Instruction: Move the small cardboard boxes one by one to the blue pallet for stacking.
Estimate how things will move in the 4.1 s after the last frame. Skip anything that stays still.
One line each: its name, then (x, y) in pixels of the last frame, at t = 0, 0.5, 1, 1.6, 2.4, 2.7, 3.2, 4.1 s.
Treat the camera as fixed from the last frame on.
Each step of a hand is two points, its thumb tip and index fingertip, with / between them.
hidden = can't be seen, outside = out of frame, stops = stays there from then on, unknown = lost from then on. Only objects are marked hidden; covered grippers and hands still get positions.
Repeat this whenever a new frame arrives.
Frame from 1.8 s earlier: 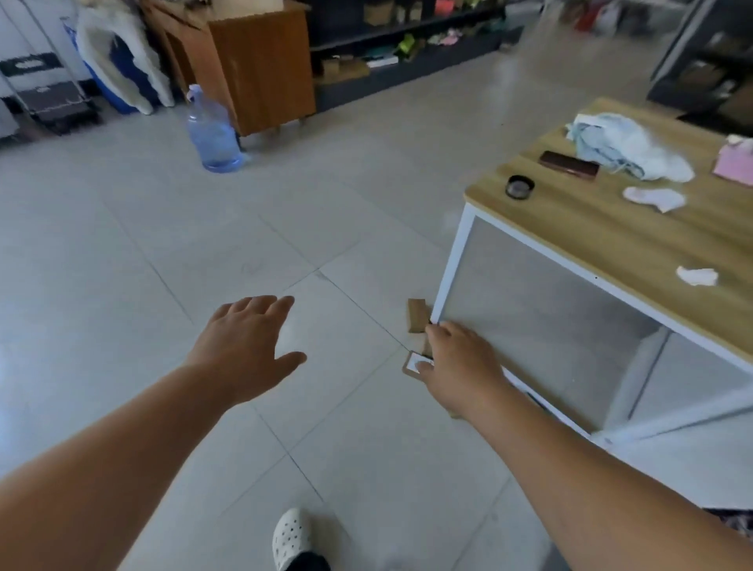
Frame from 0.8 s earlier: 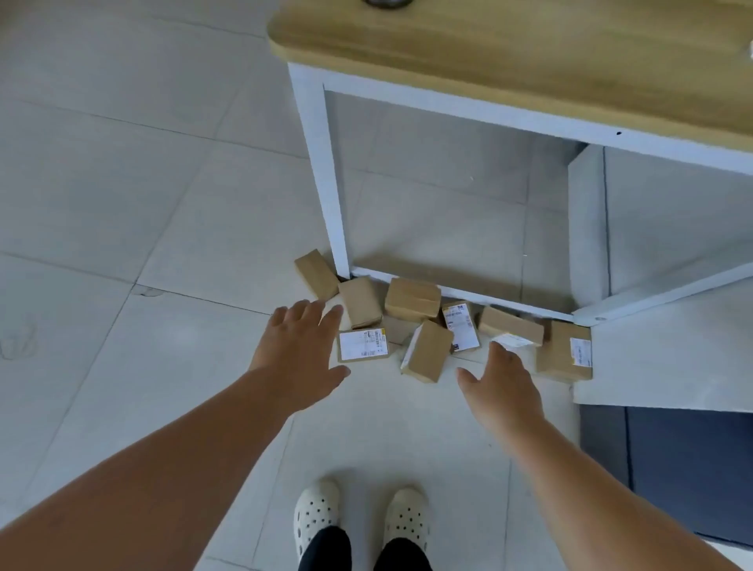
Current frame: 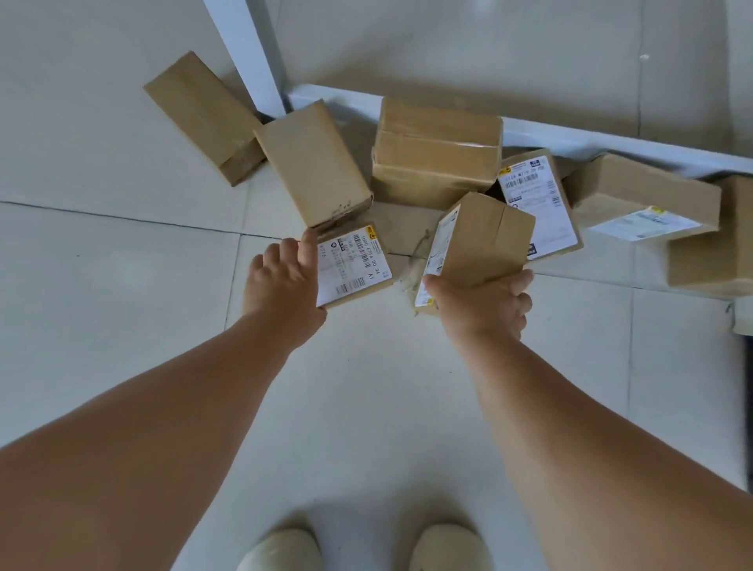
flat cardboard box with large white label: (349, 265) (150, 159) hidden hidden hidden hidden hidden hidden
cardboard box with zigzag scribble on label: (476, 248) (742, 81) hidden hidden hidden hidden hidden hidden
left hand: (329, 306)/(302, 223) (162, 392)/outside unknown
right hand: (430, 277)/(527, 274) (556, 252)/outside unknown

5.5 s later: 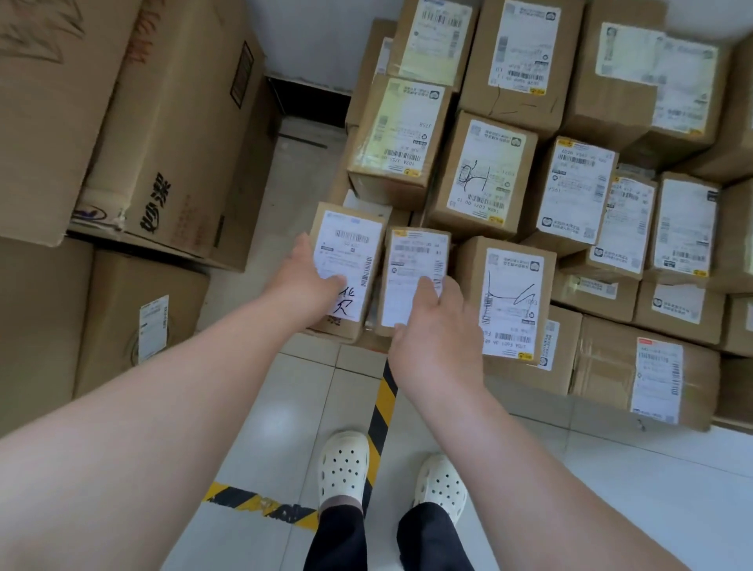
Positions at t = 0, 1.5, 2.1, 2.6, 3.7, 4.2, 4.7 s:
left hand: (340, 273)/(317, 246) (410, 317)/(396, 211) unknown
right hand: (406, 324)/(429, 267) (521, 344)/(553, 291) unknown

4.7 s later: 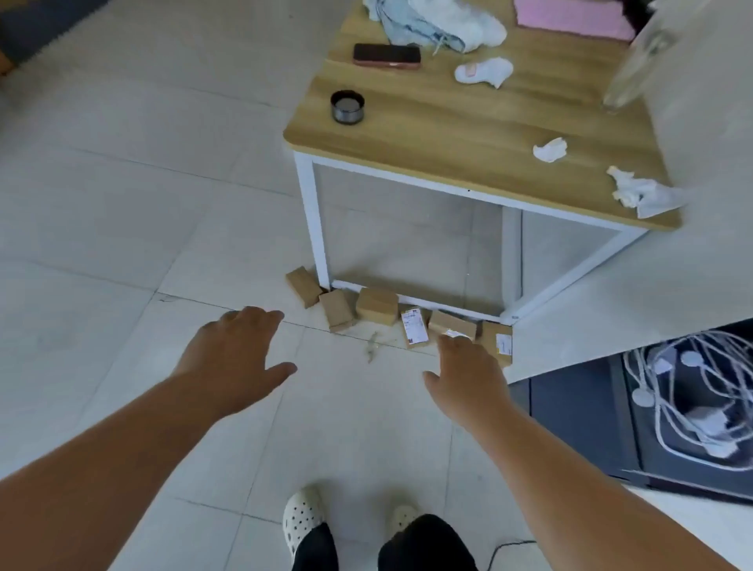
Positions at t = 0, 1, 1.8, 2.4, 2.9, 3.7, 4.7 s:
cardboard box with tape seam and crosswise label: (452, 326) (452, 326) (451, 327) (441, 286) (331, 246) hidden hidden
cardboard box with small white label: (497, 341) (497, 341) (487, 346) (497, 304) (420, 234) hidden hidden
left hand: (300, 354)/(284, 301) (444, 326)/(450, 304) (439, 334)/(436, 323) (438, 299)/(423, 290) (349, 269)/(305, 273) unknown
right hand: (427, 365)/(438, 344) (490, 351)/(506, 350) (471, 355)/(503, 358) (481, 318)/(532, 309) (413, 276)/(463, 221) unknown

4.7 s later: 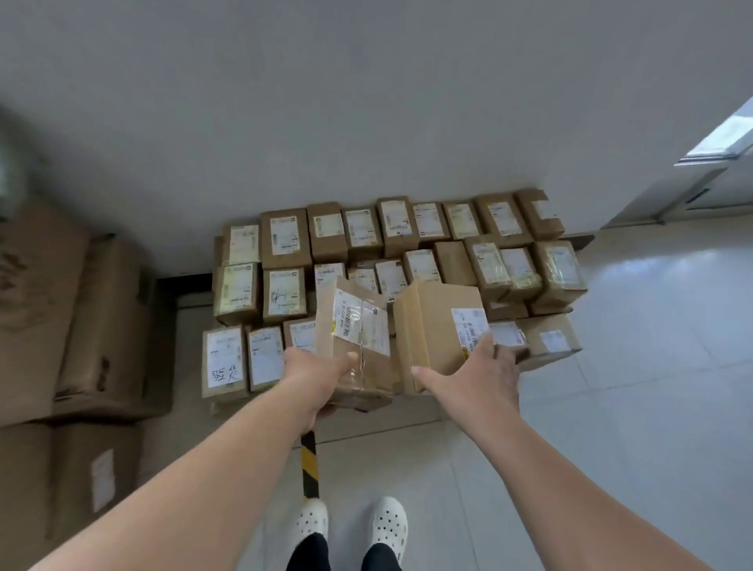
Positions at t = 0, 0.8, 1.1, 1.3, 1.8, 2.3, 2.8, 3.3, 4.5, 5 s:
cardboard box with tape seam and crosswise label: (354, 341) (364, 353) (355, 351) (348, 346) (350, 352) stops
cardboard box with small white label: (441, 331) (406, 341) (395, 338) (387, 333) (385, 334) (392, 342) stops
left hand: (354, 349)/(318, 356) (355, 374)/(347, 374) (346, 385)/(343, 378) (341, 383)/(336, 381) (345, 370)/(329, 380) (366, 352)/(356, 314) (441, 327)/(437, 258) (583, 449)/(641, 373) unknown
right hand: (414, 364)/(493, 327) (387, 365)/(433, 341) (377, 361)/(420, 336) (368, 355)/(413, 333) (377, 353)/(414, 333) (406, 349)/(420, 324) (534, 366)/(549, 344) outside unknown

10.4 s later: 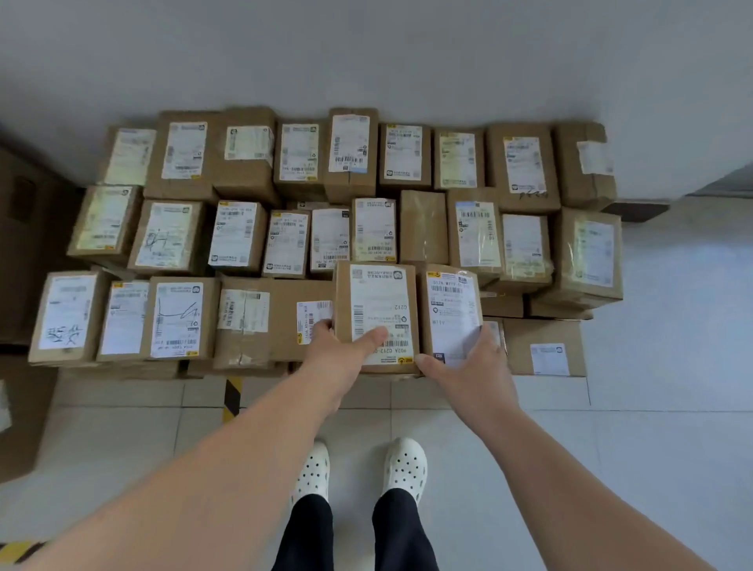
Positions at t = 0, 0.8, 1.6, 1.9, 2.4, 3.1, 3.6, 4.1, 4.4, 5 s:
slim cardboard box with white label: (451, 314) (422, 313) (414, 313) (414, 315) (414, 315) (414, 315) (414, 315) hidden hidden hidden
left hand: (386, 326)/(348, 323) (363, 355)/(357, 309) (345, 343)/(367, 293) (349, 351)/(365, 293) (373, 338)/(367, 259) (582, 303)/outside unknown
right hand: (415, 354)/(471, 330) (395, 343)/(451, 312) (397, 349)/(431, 318) (402, 345)/(433, 313) (419, 336)/(440, 290) outside unknown

